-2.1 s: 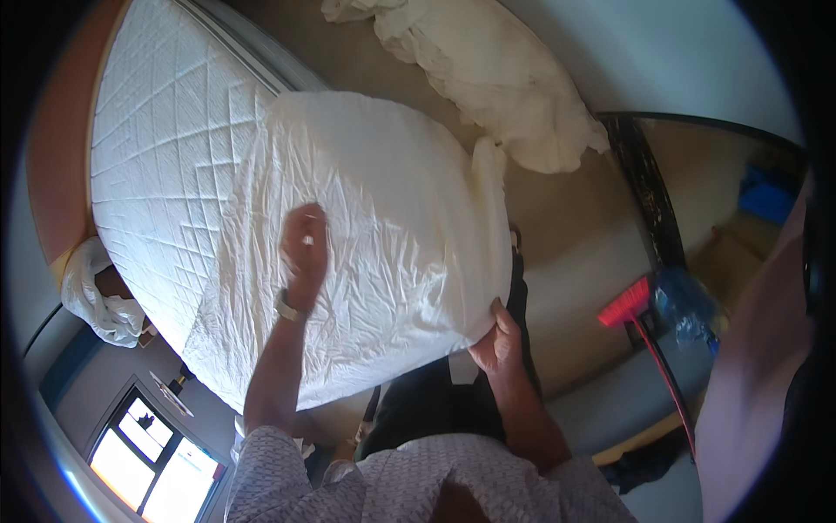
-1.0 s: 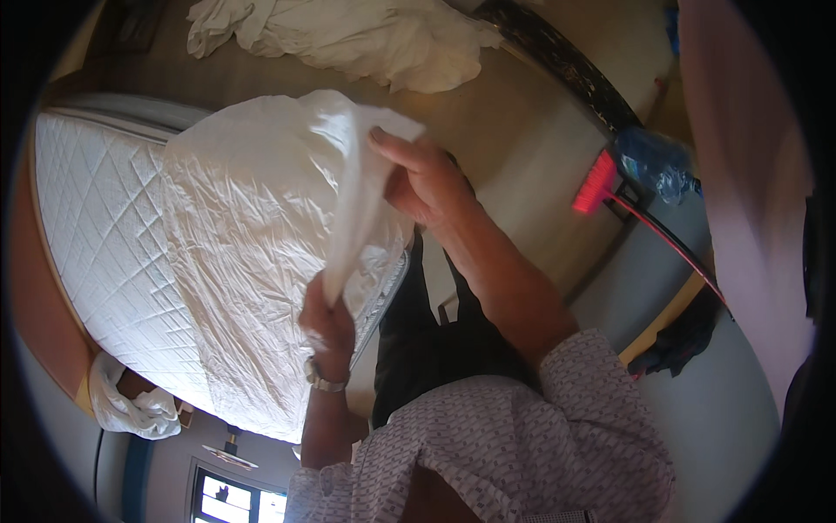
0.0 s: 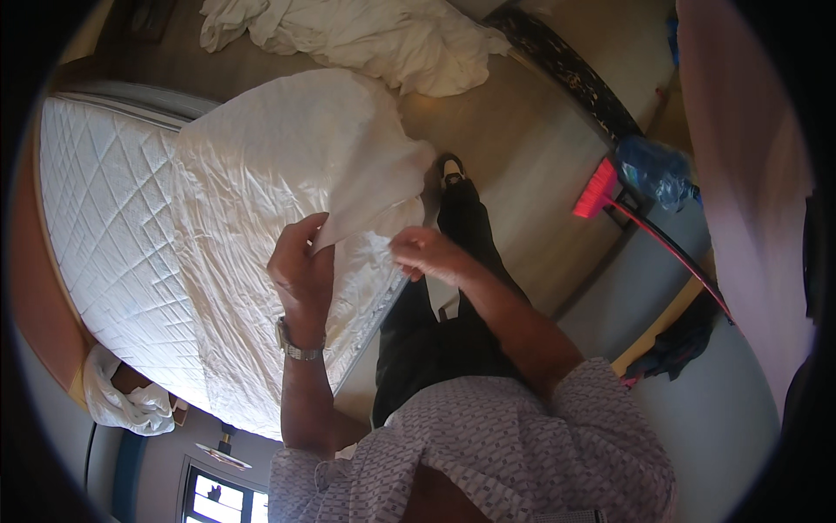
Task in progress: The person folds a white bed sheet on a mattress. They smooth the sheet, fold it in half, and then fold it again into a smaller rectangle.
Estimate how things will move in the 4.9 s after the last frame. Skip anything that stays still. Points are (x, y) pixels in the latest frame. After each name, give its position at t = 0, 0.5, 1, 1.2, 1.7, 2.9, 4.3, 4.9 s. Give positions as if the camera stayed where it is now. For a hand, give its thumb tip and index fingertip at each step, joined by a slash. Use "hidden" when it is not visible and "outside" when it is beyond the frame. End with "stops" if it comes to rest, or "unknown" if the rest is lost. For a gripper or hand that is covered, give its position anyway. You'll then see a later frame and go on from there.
white bed sheet: (281, 216) (298, 208) (302, 206) (306, 206) (311, 203) (316, 224) (306, 219) (282, 250)
left hand: (321, 235)/(321, 219) (366, 236)/(365, 221) (390, 210)/(389, 199) (403, 207)/(399, 202) (395, 209)/(393, 210) (450, 252)/(450, 233) (432, 236)/(423, 211) (442, 276)/(438, 241)
right hand: (392, 253)/(390, 251) (446, 123)/(443, 111) (419, 195)/(424, 204) (423, 189)/(415, 191) (404, 196)/(390, 194) (434, 219)/(429, 203) (443, 172)/(424, 169) (413, 222)/(401, 220)

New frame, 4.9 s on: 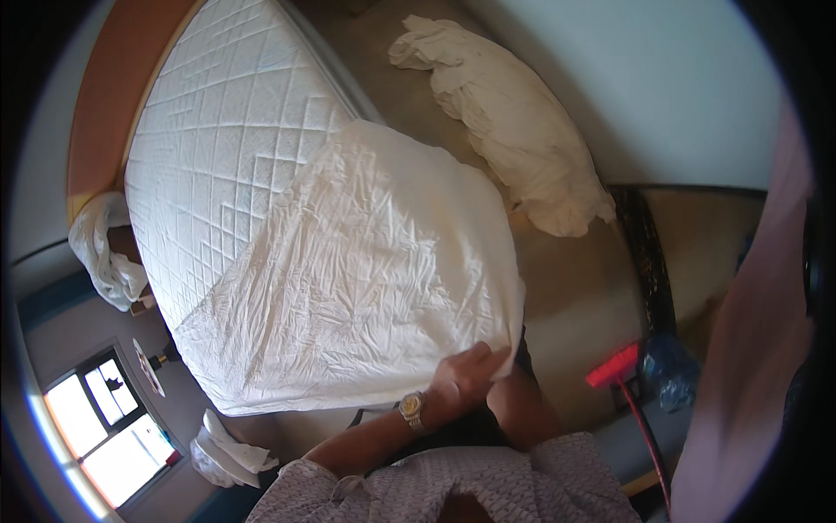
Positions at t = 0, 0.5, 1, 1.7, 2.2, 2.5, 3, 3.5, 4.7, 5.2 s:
white bed sheet: (372, 275) (361, 287) (362, 272) (388, 253) (405, 247) (431, 249) (428, 242) (434, 250) (420, 267) (411, 274)
left hand: (493, 373)/(509, 348) (474, 414)/(492, 375) (439, 383)/(456, 340) (492, 360)/(503, 339) (483, 344)/(490, 330) (481, 302)/(483, 291) (485, 300)/(491, 288) (489, 319)/(499, 295) (456, 345)/(468, 321) (450, 355)/(467, 331)
right hand: (477, 319)/(466, 311) (533, 309)/(525, 304) (544, 313)/(538, 309) (555, 283)/(546, 275) (502, 299)/(490, 293) (522, 266)/(516, 265) (474, 286)/(468, 295) (491, 300)/(487, 296) (515, 302)/(507, 302) (484, 299)/(481, 289)

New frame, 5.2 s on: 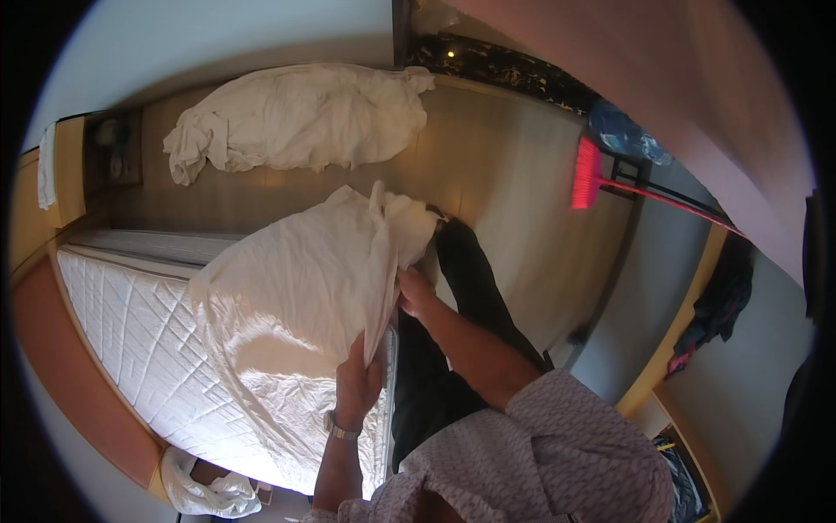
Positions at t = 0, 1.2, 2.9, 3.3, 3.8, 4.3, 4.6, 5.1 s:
white bed sheet: (300, 327) (291, 346) (291, 315) (291, 321) (292, 342) (292, 347) (296, 354) (277, 383)
left hand: (372, 359)/(364, 329) (373, 332)/(354, 310) (186, 256)/(187, 262) (184, 250)/(181, 251) (192, 329)/(196, 332) (194, 330)/(197, 330) (202, 352)/(205, 351) (279, 346)/(257, 345)
right hand: (389, 267)/(383, 261) (406, 210)/(404, 197) (409, 238)/(400, 239) (392, 210)/(385, 216) (393, 252)/(393, 251) (408, 260)/(409, 261) (411, 283)/(414, 281) (320, 336)/(301, 326)

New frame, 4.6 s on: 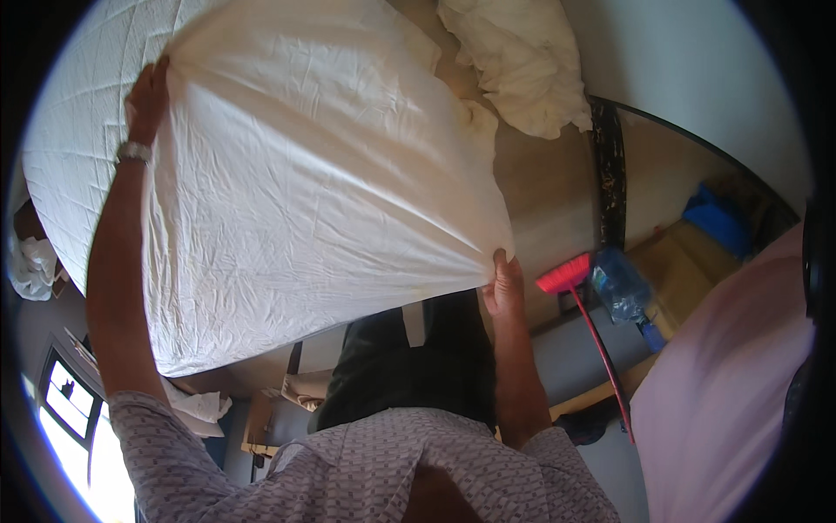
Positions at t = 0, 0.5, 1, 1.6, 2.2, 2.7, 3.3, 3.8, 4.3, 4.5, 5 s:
white bed sheet: (307, 190) (246, 202) (234, 222) (213, 243) (191, 263) (177, 262) (176, 257) (158, 252) (187, 228) (173, 231) (204, 219)
left hand: (167, 69)/(168, 71) (302, 162)/(273, 132) (260, 286)/(234, 293) (175, 213)/(159, 198) (124, 244)/(123, 237) (109, 232)/(104, 227) (116, 218)/(117, 219) (109, 211)/(104, 208) (125, 223)/(109, 216) (119, 223)/(100, 216) (162, 219)/(140, 205)
right hand: (498, 247)/(488, 244) (411, 215)/(414, 186) (332, 171)/(309, 139) (347, 158)/(325, 130) (368, 141)/(346, 108) (331, 157)/(315, 123) (157, 121)/(152, 118) (145, 149)/(125, 145) (236, 30)/(221, 5) (235, 56)/(216, 25) (334, 79)/(325, 42)

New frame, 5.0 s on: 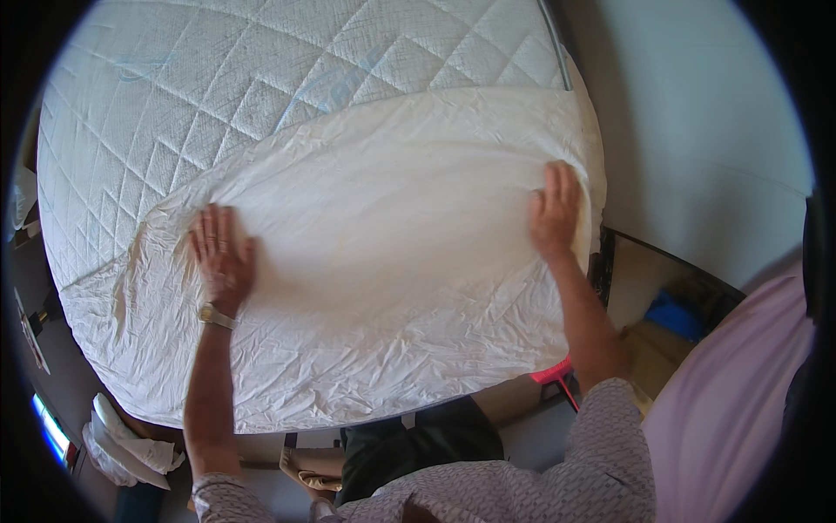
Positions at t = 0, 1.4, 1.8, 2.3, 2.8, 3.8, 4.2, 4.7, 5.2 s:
white bed sheet: (353, 268) (376, 268) (281, 306) (201, 339) (199, 325) (186, 325) (181, 320) (183, 322) (174, 316)
left hand: (247, 240)/(224, 209) (318, 381)/(298, 364) (335, 350)/(313, 326) (176, 374)/(156, 364) (225, 326)/(212, 299) (113, 268)/(113, 259) (106, 251)/(109, 251) (98, 251)/(99, 252) (221, 304)/(214, 274)
right hand: (529, 194)/(542, 167) (518, 339)/(526, 321) (364, 349)/(359, 329) (287, 323)/(271, 301) (236, 313)/(221, 292) (329, 265)/(324, 236) (333, 267)/(326, 238) (334, 269)/(330, 239) (218, 298)/(208, 277)

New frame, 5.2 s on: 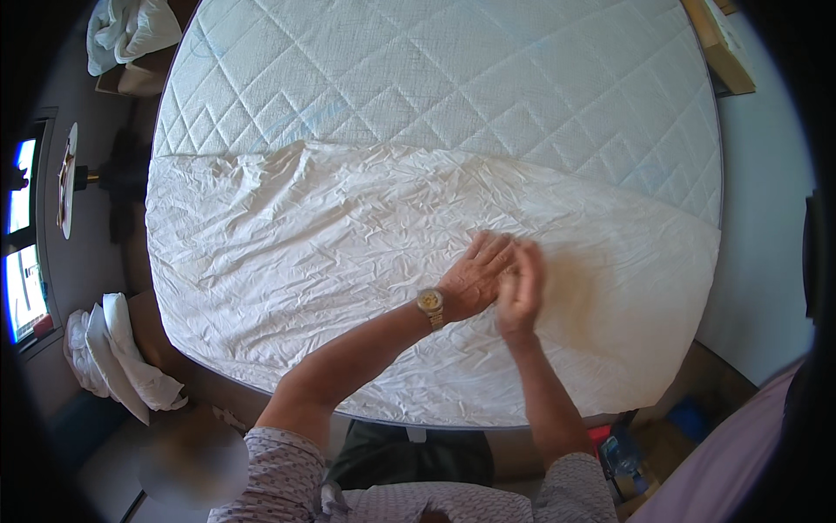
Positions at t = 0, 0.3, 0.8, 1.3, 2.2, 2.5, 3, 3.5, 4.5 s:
white bed sheet: (411, 268) (413, 274) (371, 271) (338, 259) (337, 295) (361, 287) (362, 307) (330, 306) (411, 237)
left hand: (501, 280)/(515, 250) (322, 189)/(304, 159) (422, 229)/(431, 194) (216, 169)/(200, 152) (274, 281)/(250, 253) (342, 343)/(328, 314) (376, 373)/(370, 349) (248, 350)/(235, 331) (345, 377)/(339, 356)
right hand: (512, 275)/(524, 251) (521, 223)/(535, 197) (455, 214)/(463, 184) (466, 204)/(476, 173) (418, 224)/(424, 195) (421, 337)/(416, 317) (479, 373)/(490, 353) (450, 380)/(462, 363) (471, 387)/(489, 375)

